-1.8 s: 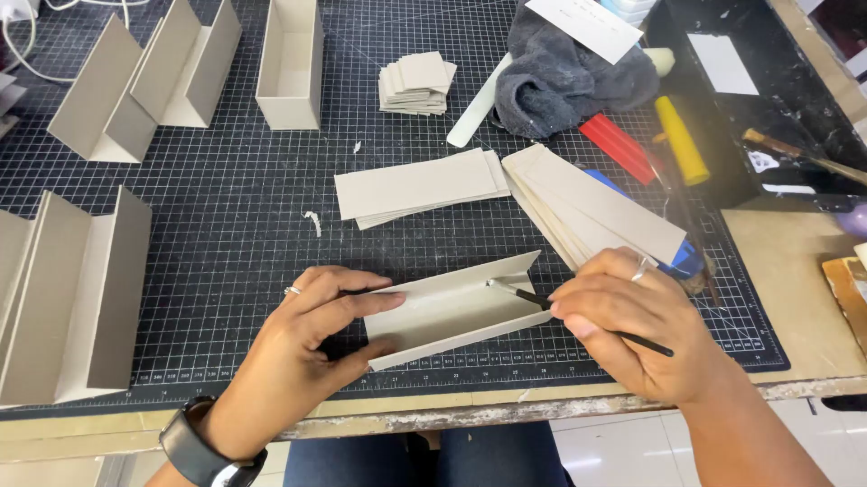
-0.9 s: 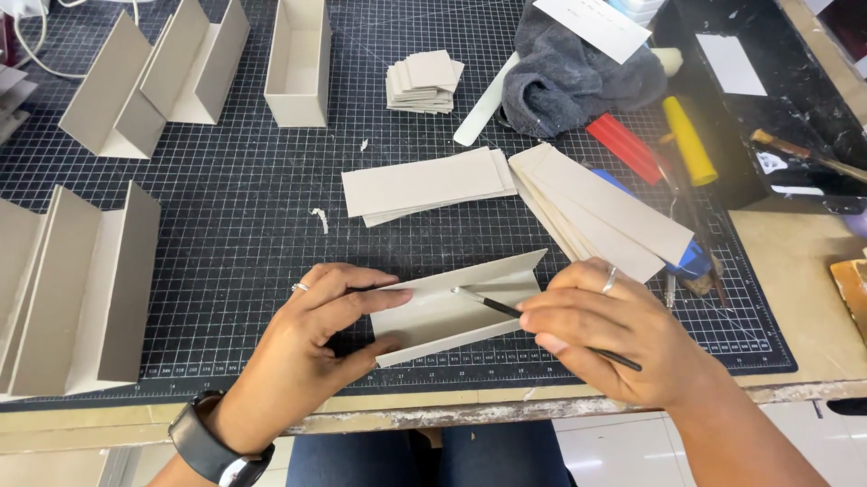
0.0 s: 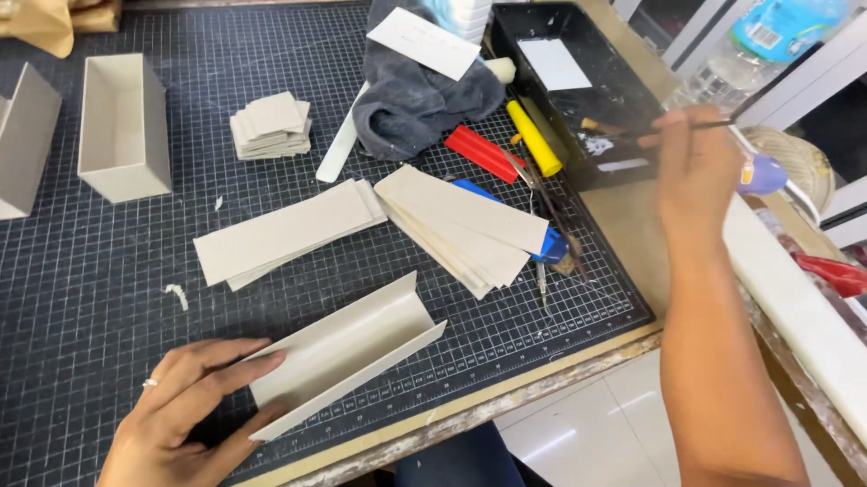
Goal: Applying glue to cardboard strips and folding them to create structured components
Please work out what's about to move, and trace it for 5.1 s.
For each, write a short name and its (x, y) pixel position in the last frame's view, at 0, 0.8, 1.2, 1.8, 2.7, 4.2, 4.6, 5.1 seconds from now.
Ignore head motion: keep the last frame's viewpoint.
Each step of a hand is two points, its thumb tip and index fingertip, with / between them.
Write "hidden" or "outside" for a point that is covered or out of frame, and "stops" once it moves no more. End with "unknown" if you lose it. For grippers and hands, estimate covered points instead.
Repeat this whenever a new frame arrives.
thin black glue brush: (669, 130) (631, 192) (406, 367) (420, 354) (291, 436) hidden (680, 187) (669, 196)
left hand: (284, 413)/(278, 362) (287, 413)/(283, 355) (290, 410)/(286, 359) (291, 408)/(287, 359) (289, 405)/(286, 358) (210, 408)/(222, 366) (185, 425)/(210, 408) (181, 400)/(243, 395)
right hand: (678, 114)/(664, 128) (684, 181)/(667, 189) (435, 356)/(414, 351) (446, 336)/(436, 337) (362, 416)/(339, 399) unknown

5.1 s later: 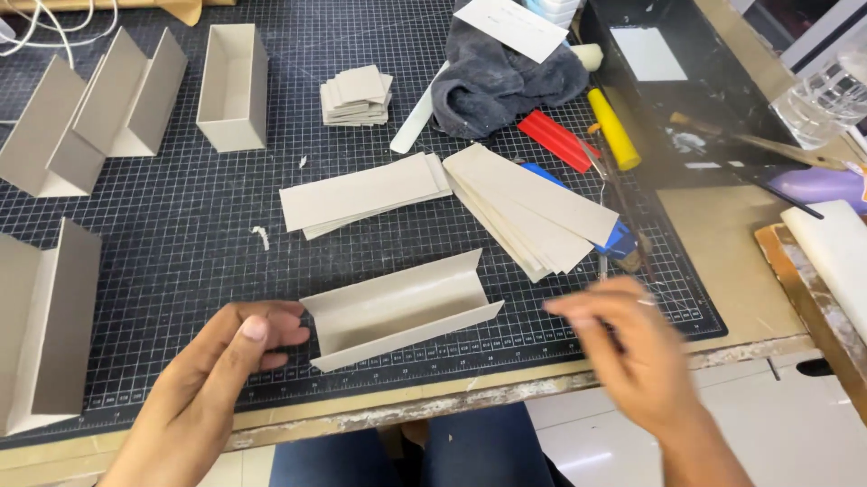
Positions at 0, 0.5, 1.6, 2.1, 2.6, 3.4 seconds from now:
U-shaped folded cardboard channel: (401, 310) (388, 315) (339, 345) (353, 343) (360, 341) (341, 338)
left hand: (257, 324)/(306, 333) (232, 289)/(287, 312) (337, 458)/(324, 393) (387, 449)/(402, 443) (378, 431)/(385, 422) (335, 429)/(332, 406)
right hand: (581, 320)/(560, 304) (529, 338)/(526, 344) (516, 337)/(497, 346) (348, 205)/(362, 211) (358, 257)/(348, 249) (370, 235)/(376, 238)

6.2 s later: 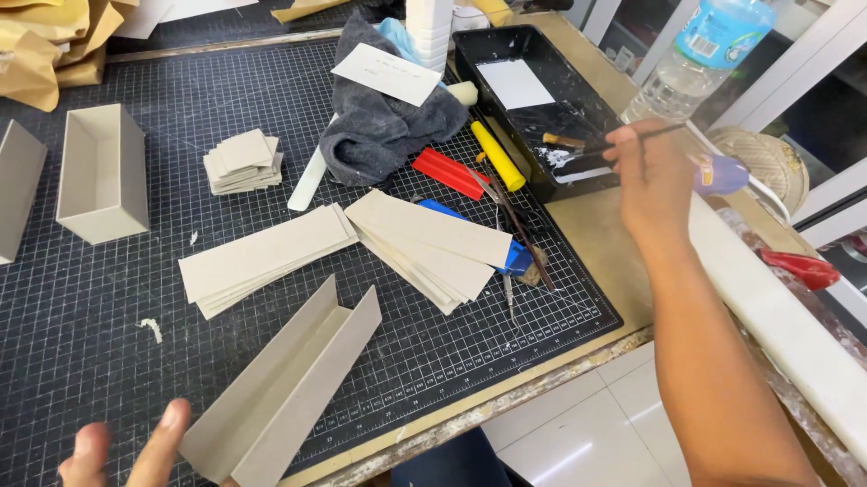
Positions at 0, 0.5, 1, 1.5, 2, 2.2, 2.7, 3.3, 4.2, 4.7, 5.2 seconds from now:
U-shaped folded cardboard channel: hidden hidden (292, 379) (295, 375) (293, 377) (293, 378) (290, 378) (291, 376) (293, 380) (284, 386) (278, 390)
thin black glue brush: (623, 141) (612, 143) (628, 136) (548, 322) (435, 433) (442, 428) (436, 428) (436, 423) (497, 352) (671, 140) (642, 133)
right hand: (632, 131)/(618, 136) (618, 131)/(603, 145) (644, 124)/(626, 135) (602, 307)/(585, 304) (459, 433)/(434, 428) (461, 429)/(438, 422) (452, 424)/(432, 418) (461, 420)/(437, 414) (516, 344)/(499, 343) (699, 107)/(692, 123) (664, 108)/(649, 122)

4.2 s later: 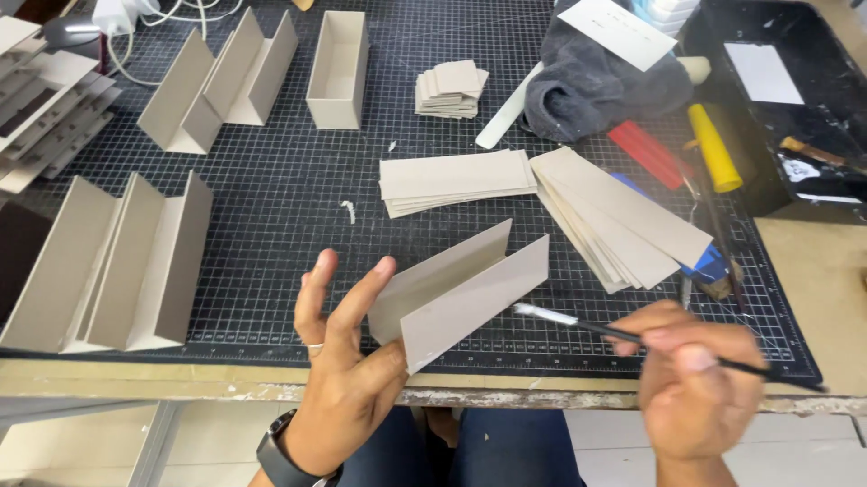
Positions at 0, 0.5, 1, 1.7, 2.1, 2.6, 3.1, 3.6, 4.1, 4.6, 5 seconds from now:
U-shaped folded cardboard channel: (458, 294) (436, 298) (419, 301) (419, 305) (422, 304) (445, 301) (458, 298) stops
thin black glue brush: (664, 346) outside outside outside outside outside (648, 359) (608, 369) (644, 353) (640, 365) (641, 352)
right hand: (691, 346)/(670, 338) outside outside outside/(866, 159) outside outside (693, 365)/(646, 356) (641, 369)/(601, 362) (659, 358)/(625, 350) (664, 364)/(627, 354) (659, 355)/(624, 346)

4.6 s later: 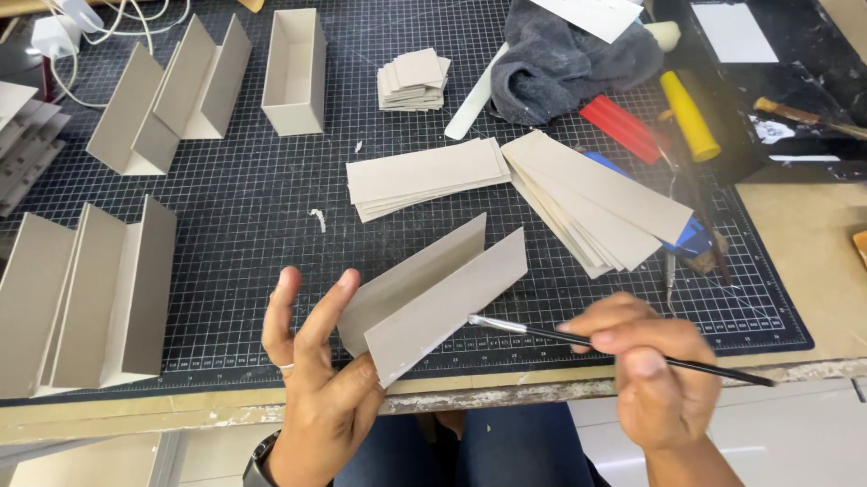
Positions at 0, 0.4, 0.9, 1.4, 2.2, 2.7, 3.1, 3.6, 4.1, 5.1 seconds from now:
U-shaped folded cardboard channel: (433, 298) (433, 298) (431, 296) (433, 300) (413, 311) (407, 307) (409, 304) (415, 305) (421, 306) (431, 305)
thin black glue brush: (620, 350) (621, 337) (606, 298) (627, 299) outside (865, 114) outside outside outside (621, 302)
left hand: (382, 352)/(393, 365) (381, 350)/(390, 365) (380, 351)/(393, 361) (390, 356)/(388, 370) (326, 360)/(365, 362) (352, 362)/(364, 366) (360, 372)/(378, 376) (383, 349)/(377, 363) (374, 351)/(374, 375) (382, 366)/(383, 383)
right hand: (643, 348)/(607, 340) (638, 339)/(603, 332) (642, 287)/(619, 292) (660, 284)/(631, 294) outside outside/(865, 108) outside/(859, 127) outside outside (656, 293)/(621, 298)

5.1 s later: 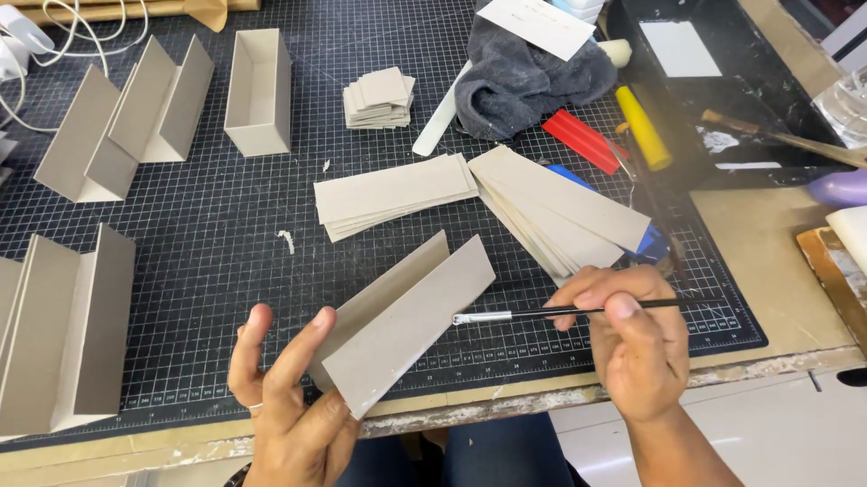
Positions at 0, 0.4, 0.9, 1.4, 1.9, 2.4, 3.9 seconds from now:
thin black glue brush: (585, 310) (591, 305) (617, 293) (614, 309) (620, 295) (599, 322) (620, 295)
right hand: (617, 300)/(585, 306) (613, 301)/(584, 305) (629, 288)/(602, 290) (631, 304)/(600, 304) (637, 285)/(607, 288) (627, 318)/(598, 318) (638, 285)/(611, 288)

